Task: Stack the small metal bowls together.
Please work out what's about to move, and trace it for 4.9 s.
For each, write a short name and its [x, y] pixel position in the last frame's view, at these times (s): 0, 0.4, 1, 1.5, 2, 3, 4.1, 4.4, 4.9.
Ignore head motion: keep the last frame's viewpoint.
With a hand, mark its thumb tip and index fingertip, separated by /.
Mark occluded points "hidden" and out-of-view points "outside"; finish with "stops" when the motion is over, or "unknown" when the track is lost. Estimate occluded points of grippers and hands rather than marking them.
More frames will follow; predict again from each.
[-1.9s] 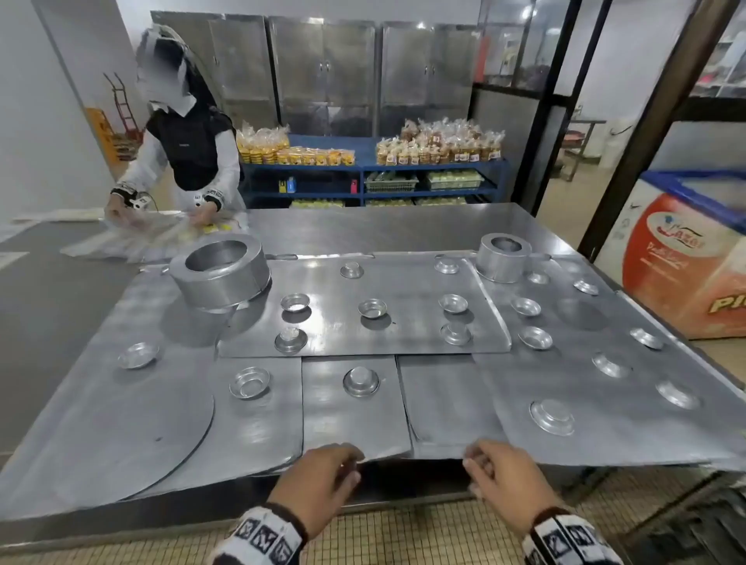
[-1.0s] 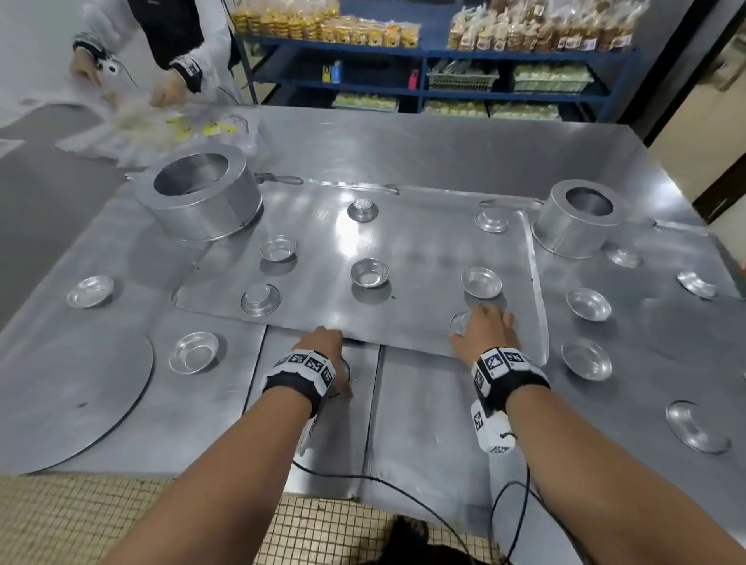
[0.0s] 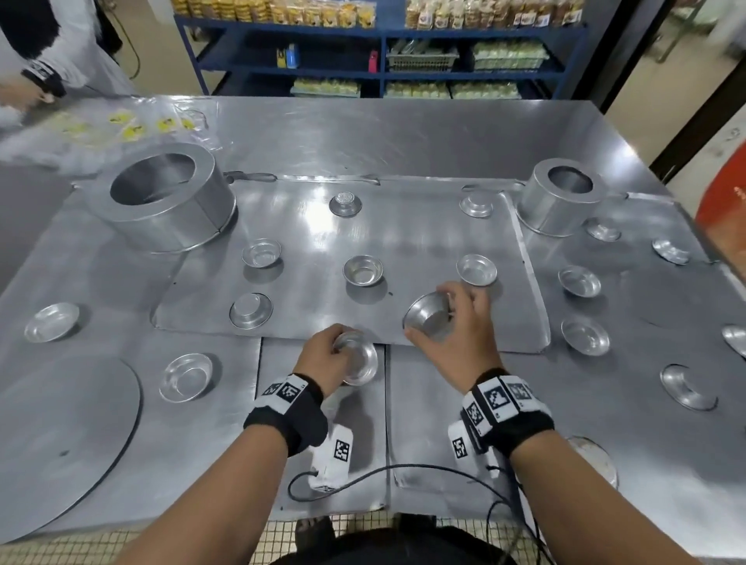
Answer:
small metal bowl: [356, 358] [366, 384] [387, 388] [479, 409] [527, 431] hidden hidden hidden hidden
small metal bowl: [428, 315] [375, 354] [388, 381] [485, 405] [538, 430] [610, 470] hidden hidden hidden
small metal bowl: [592, 463] [592, 463] [592, 463] [587, 461] [582, 459] [597, 423] [618, 381] [617, 384] [632, 406]
small metal bowl: [689, 387] [689, 387] [689, 387] [689, 387] [689, 387] [689, 387] [687, 380] [695, 377] [714, 386]
left hand: [350, 355]/[366, 342] [381, 335]/[390, 343] [396, 386]/[408, 360] [471, 404]/[489, 382] [512, 422]/[531, 399] [589, 428]/[597, 412] [616, 383]/[630, 365] [618, 387]/[624, 368] [654, 375]/[644, 385]
right hand: [407, 334]/[436, 291] [367, 383]/[396, 339] [381, 417]/[413, 358] [536, 445]/[562, 403] [568, 481]/[597, 456] [603, 466]/[649, 438] [675, 384]/[702, 382] [679, 383]/[715, 376] [687, 402]/[740, 376]

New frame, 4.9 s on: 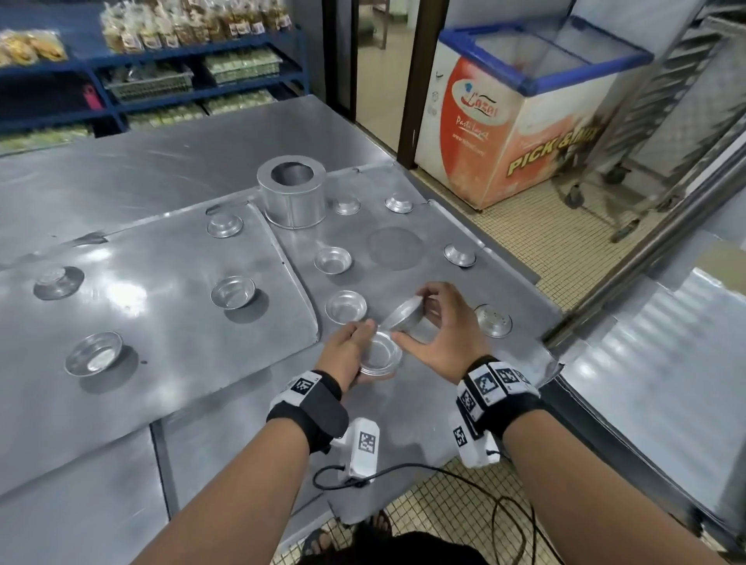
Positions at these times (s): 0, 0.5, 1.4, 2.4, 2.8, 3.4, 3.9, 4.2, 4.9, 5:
small metal bowl: [402, 315] [391, 341] [431, 327] [380, 351] hidden hidden hidden hidden hidden hidden
small metal bowl: [492, 320] [492, 320] [486, 319] [386, 321] [338, 336] [301, 362] [293, 375] [308, 373] hidden hidden
small metal bowl: [346, 306] [346, 306] [346, 306] [346, 306] [346, 306] [342, 310] [326, 316] [320, 333] [367, 329] [374, 326]
left hand: [375, 324]/[380, 332] [396, 342]/[401, 329] [426, 326]/[441, 311] [384, 302]/[392, 313] [344, 332]/[342, 326] [303, 354]/[299, 351] [294, 369]/[292, 364] [296, 324]/[304, 340] [367, 331]/[364, 317] [380, 327]/[374, 311]
right hand: [391, 337]/[416, 296] [398, 371]/[407, 327] [481, 333]/[496, 313] [389, 345]/[400, 305] [353, 353]/[359, 325] [339, 334]/[340, 297] [326, 340]/[320, 296] [323, 362]/[308, 312] [378, 361]/[358, 307] [397, 352]/[374, 298]

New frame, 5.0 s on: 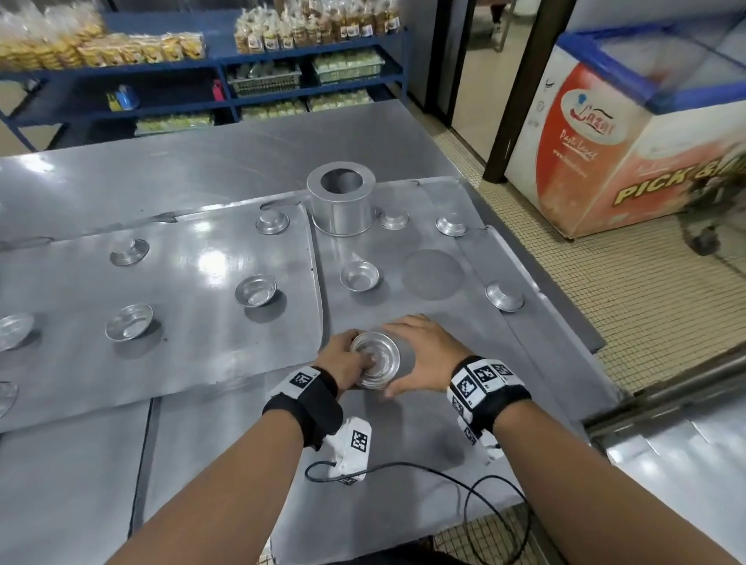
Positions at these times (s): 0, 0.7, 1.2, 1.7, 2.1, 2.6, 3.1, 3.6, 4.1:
small metal bowl: [375, 358] [430, 334] [437, 332] [422, 339] [374, 368] hidden hidden hidden hidden
small metal bowl: [505, 296] [503, 293] [499, 290] [452, 298] [385, 333] [319, 353] [285, 347] [270, 346] [263, 363]
small metal bowl: [360, 276] [360, 276] [360, 276] [360, 276] [360, 276] [360, 276] [360, 276] [354, 275] [309, 297]
left hand: [376, 363]/[377, 342] [431, 339]/[432, 320] [440, 334]/[439, 318] [431, 323]/[426, 325] [385, 321]/[384, 335] [319, 351]/[320, 343] [285, 342]/[282, 338] [271, 335]/[270, 335] [265, 337]/[267, 347]
right hand: [385, 396]/[379, 329] [500, 304]/[523, 290] [492, 303]/[514, 281] [439, 315]/[463, 283] [379, 361]/[403, 321] [314, 385]/[315, 328] [347, 319]/[343, 298] [345, 297]/[359, 257] [299, 326]/[309, 278]

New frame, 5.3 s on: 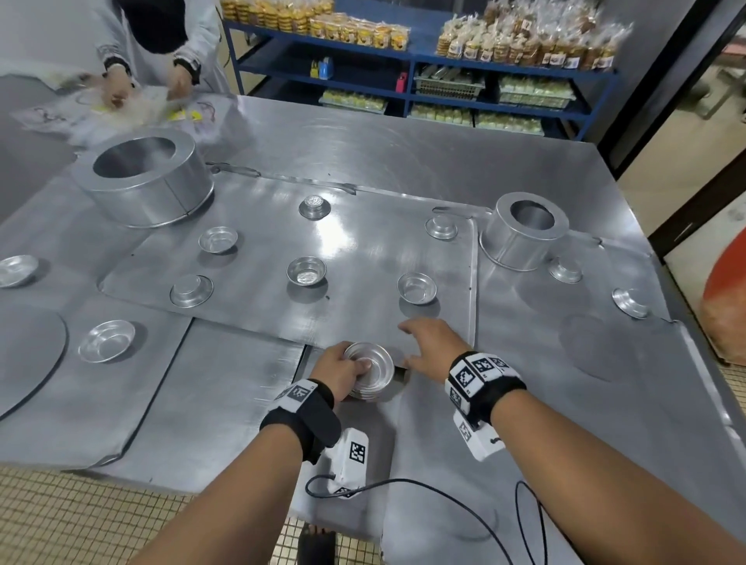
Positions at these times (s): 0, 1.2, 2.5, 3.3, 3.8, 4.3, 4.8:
small metal bowl: [368, 367] [341, 362] hidden hidden hidden hidden hidden
small metal bowl: [417, 288] [384, 306] [308, 370] [239, 373] stops
small metal bowl: [106, 340] [106, 340] [106, 340] [106, 340] [106, 340] [106, 340] [127, 331]
left hand: [367, 368]/[368, 354] [349, 357]/[346, 352] [301, 376]/[317, 362] [226, 384]/[241, 364] [229, 378]/[239, 366] [173, 331]/[172, 313] [142, 350]/[130, 327]
right hand: [403, 359]/[399, 322] [368, 327]/[386, 288] [321, 360]/[327, 354] [256, 374]/[261, 370] [256, 371]/[270, 376] [282, 314]/[294, 304] [280, 294]/[305, 264]

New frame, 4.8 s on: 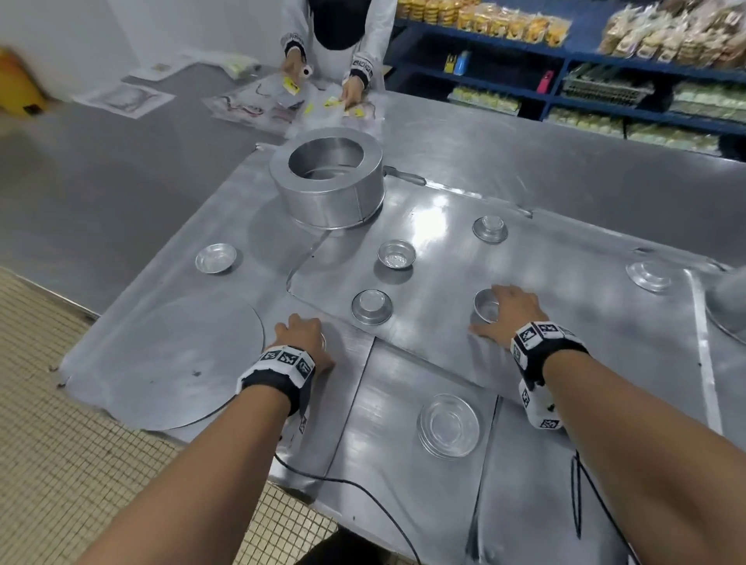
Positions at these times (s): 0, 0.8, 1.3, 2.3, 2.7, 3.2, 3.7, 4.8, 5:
small metal bowl: [317, 341] [340, 363] [341, 394] [280, 318] [275, 312] [275, 312] hidden hidden hidden
small metal bowl: [488, 305] [450, 329] [361, 403] [288, 316] [284, 311] [284, 310] hidden hidden hidden
small metal bowl: [372, 305] [372, 305] [372, 305] [363, 305] [369, 302] [319, 286] [301, 306] [313, 287] [309, 289]
small metal bowl: [396, 255] [396, 255] [396, 255] [396, 255] [396, 255] [396, 255] [396, 255] [390, 250] [380, 252]
left hand: [331, 364]/[315, 335] [348, 373]/[347, 349] [359, 368]/[361, 370] [285, 313]/[289, 306] [282, 308]/[286, 298] [285, 306]/[287, 302] [297, 300]/[299, 296] [307, 277]/[311, 272] [300, 280]/[303, 275]
right hand: [467, 330]/[490, 297] [430, 357]/[460, 304] [339, 437]/[367, 364] [341, 305]/[362, 291] [347, 304]/[375, 296] [288, 302]/[321, 265] [273, 324]/[303, 285] [368, 261]/[398, 255] [360, 261]/[389, 254]

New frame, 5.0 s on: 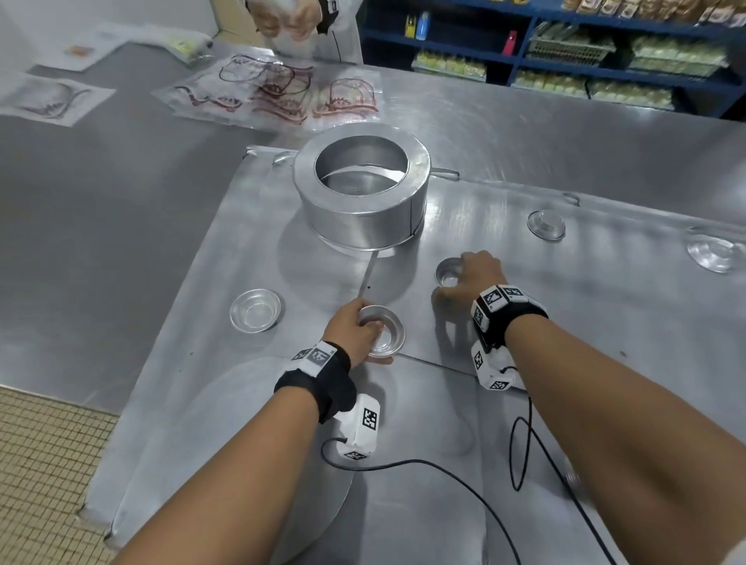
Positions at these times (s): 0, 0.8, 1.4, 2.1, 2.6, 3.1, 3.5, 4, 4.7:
small metal bowl: [450, 273] [361, 369] [274, 395] [218, 396] [245, 400] hidden hidden hidden hidden
small metal bowl: [255, 310] [255, 310] [255, 310] [246, 314] [264, 329] [380, 393] [497, 432] [566, 401] [528, 292]
left hand: [377, 326]/[379, 320] [374, 373]/[359, 362] [278, 398]/[274, 376] [221, 402]/[215, 381] [246, 398]/[244, 388] [381, 401]/[373, 395] [500, 442]/[495, 416] [567, 409]/[573, 394] [523, 295]/[532, 279]
right hand: [434, 289]/[461, 273] [343, 417]/[360, 365] [315, 395]/[301, 357] [242, 338]/[250, 295] [256, 365]/[264, 305] [381, 446]/[376, 365] [508, 503]/[490, 402] [618, 387]/[604, 355] [550, 242]/[564, 215]

